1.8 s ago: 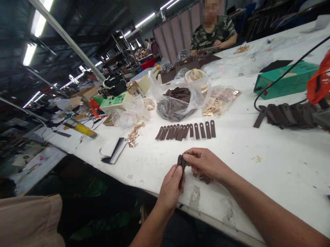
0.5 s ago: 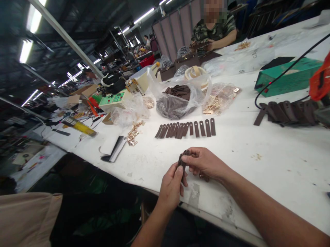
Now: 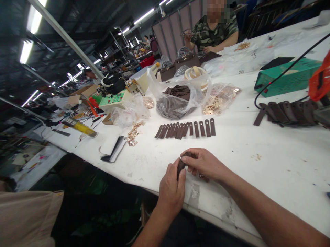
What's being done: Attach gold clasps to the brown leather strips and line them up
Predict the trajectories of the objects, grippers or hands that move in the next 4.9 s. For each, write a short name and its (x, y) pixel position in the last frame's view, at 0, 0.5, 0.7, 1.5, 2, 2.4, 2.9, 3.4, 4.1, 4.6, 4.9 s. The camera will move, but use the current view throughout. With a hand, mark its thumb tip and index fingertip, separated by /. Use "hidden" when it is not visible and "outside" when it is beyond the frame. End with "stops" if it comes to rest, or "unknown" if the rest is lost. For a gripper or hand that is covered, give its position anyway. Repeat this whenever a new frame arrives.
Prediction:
bunch of brown leather strips: (181, 167) (181, 176) (182, 178) (184, 176) (177, 166) (174, 166) (177, 163) (174, 159) stops
brown leather strip: hidden hidden hidden hidden hidden (180, 166) (184, 163) (181, 159) stops
gold metal clasp: hidden hidden hidden hidden hidden hidden (206, 166) (183, 157) stops
left hand: (183, 171)/(183, 159) (179, 164)/(190, 172) (181, 167)/(193, 173) (185, 166)/(195, 175) (178, 162)/(182, 170) (178, 170)/(179, 174) (183, 168)/(182, 172) (180, 164)/(179, 166) (183, 161)/(183, 163) (181, 161)/(179, 166) (182, 161)/(180, 166)
right hand: (182, 158)/(180, 159) (186, 161)/(180, 157) (186, 161)/(179, 158) (186, 165)/(181, 162) (203, 165)/(203, 162) (212, 174)/(205, 169) (212, 171)/(208, 168) (188, 157)/(185, 158) (185, 156)/(182, 149) (186, 158)/(184, 153) (186, 157)/(185, 152)

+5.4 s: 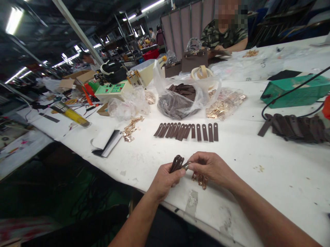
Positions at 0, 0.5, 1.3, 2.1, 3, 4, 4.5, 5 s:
bunch of brown leather strips: (176, 163) (175, 166) (175, 167) (180, 175) (178, 164) stops
brown leather strip: (185, 166) (184, 168) (184, 170) (189, 177) (188, 171) (188, 168) (188, 169) (187, 171)
gold metal clasp: (186, 165) (186, 167) (186, 169) (191, 171) hidden hidden hidden hidden
left hand: (185, 170)/(183, 174) (184, 171)/(181, 176) (184, 173)/(183, 177) (187, 173)/(192, 182) (188, 167)/(188, 174) (189, 165)/(191, 162) (190, 166)/(192, 165) (188, 165)/(190, 171)
right hand: (189, 165)/(190, 167) (189, 168)/(189, 168) (188, 171)/(184, 170) (192, 174)/(190, 171) (193, 161)/(190, 165) (193, 164)/(194, 169) (194, 166)/(196, 171) (192, 165)/(191, 170)

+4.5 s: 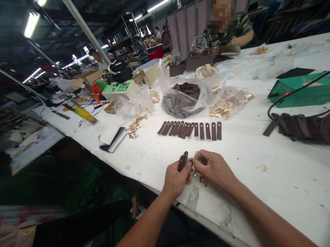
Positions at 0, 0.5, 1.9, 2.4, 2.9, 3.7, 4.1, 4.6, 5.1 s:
bunch of brown leather strips: (183, 161) (182, 159) (184, 158) (183, 158) (183, 159) (189, 163) (189, 163) (188, 159) (187, 158)
brown leather strip: (190, 165) (189, 167) (190, 177) (193, 182) (192, 182) (197, 176) (197, 177) (194, 173) (194, 173)
left hand: (192, 162)/(194, 162) (190, 161)/(191, 167) (193, 161)/(193, 161) (194, 163)/(193, 162) (192, 164)/(193, 164) (200, 169)/(197, 173) (197, 169)/(196, 172) (194, 164)/(196, 166) (193, 162)/(196, 163)
right hand: (196, 162)/(197, 167) (194, 161)/(192, 166) (197, 163)/(191, 161) (198, 165)/(193, 162) (197, 166)/(192, 164) (202, 159)/(199, 154) (201, 159)/(199, 155) (200, 158)/(197, 154) (196, 163)/(190, 153)

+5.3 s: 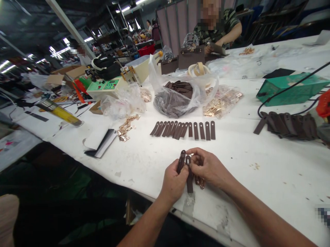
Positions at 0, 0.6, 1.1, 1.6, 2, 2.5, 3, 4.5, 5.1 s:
bunch of brown leather strips: (181, 161) (179, 162) (177, 162) (174, 160) (174, 169) stops
brown leather strip: (189, 176) (203, 161) (217, 130) stops
gold metal clasp: hidden hidden hidden hidden hidden hidden (193, 159) (188, 165) (189, 169)
left hand: (189, 165)/(191, 166) (188, 164)/(188, 171) (184, 164)/(186, 170) (175, 161)/(182, 166) (177, 165)/(182, 168) (181, 165)/(184, 168) (182, 165)/(184, 172) (186, 169)/(185, 171) (187, 173)/(185, 174)
right hand: (192, 166)/(186, 156) (204, 147)/(201, 144) (216, 122)/(215, 122) (220, 120)/(221, 119) (203, 167)/(203, 163) (204, 165)/(206, 167) (196, 162)/(190, 157) (189, 166)/(186, 157) (189, 166)/(190, 168)

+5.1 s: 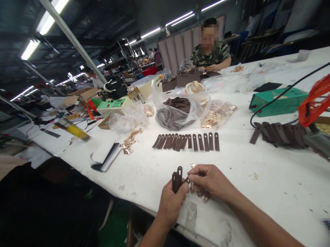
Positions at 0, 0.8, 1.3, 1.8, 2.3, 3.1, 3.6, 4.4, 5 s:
bunch of brown leather strips: (177, 179) (176, 182) (183, 175) (179, 177) (175, 179) (180, 181) (179, 178) (173, 175) (175, 176)
brown leather strip: (185, 181) (186, 184) (202, 166) (221, 141) stops
gold metal clasp: hidden hidden hidden hidden hidden hidden (196, 168) (184, 176) (186, 172)
left hand: (186, 183)/(186, 185) (186, 183)/(186, 189) (191, 177)/(192, 188) (186, 179)/(189, 188) (175, 179)/(183, 179) (185, 179)/(189, 186) (185, 178)/(185, 182) stops
right hand: (188, 176)/(190, 178) (191, 184)/(185, 176) (208, 152)/(207, 153) (217, 132)/(219, 134) (217, 131)/(219, 131) (196, 169)/(192, 163) (198, 172)/(196, 166) (185, 175)/(183, 178) (188, 171)/(183, 165)

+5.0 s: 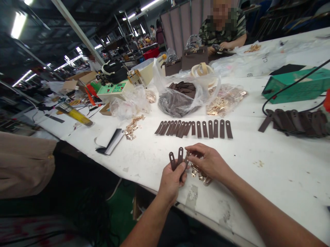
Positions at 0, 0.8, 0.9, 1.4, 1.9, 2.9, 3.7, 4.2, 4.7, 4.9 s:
bunch of brown leather strips: (176, 160) (176, 160) (176, 160) (178, 161) (177, 169) (176, 160) (177, 159) (177, 160) (176, 160) (175, 163)
brown leather strip: (186, 162) (185, 162) (185, 161) (187, 165) (186, 172) (232, 129) stops
gold metal clasp: (188, 156) (188, 158) (188, 158) (190, 163) (186, 168) hidden hidden hidden hidden hidden
left hand: (186, 162)/(186, 166) (187, 162)/(186, 164) (188, 162)/(186, 164) (188, 164)/(187, 166) (186, 171)/(189, 175) (182, 161)/(187, 167) (182, 162)/(188, 166) (181, 162)/(187, 166) stops
right hand: (191, 156)/(185, 150) (190, 157)/(188, 156) (190, 157)/(187, 152) (189, 158)/(192, 163) (190, 171)/(184, 163) (232, 118)/(233, 122) (228, 119)/(230, 121) (233, 123)/(230, 121) (235, 126)/(229, 121) (235, 121)/(234, 117)

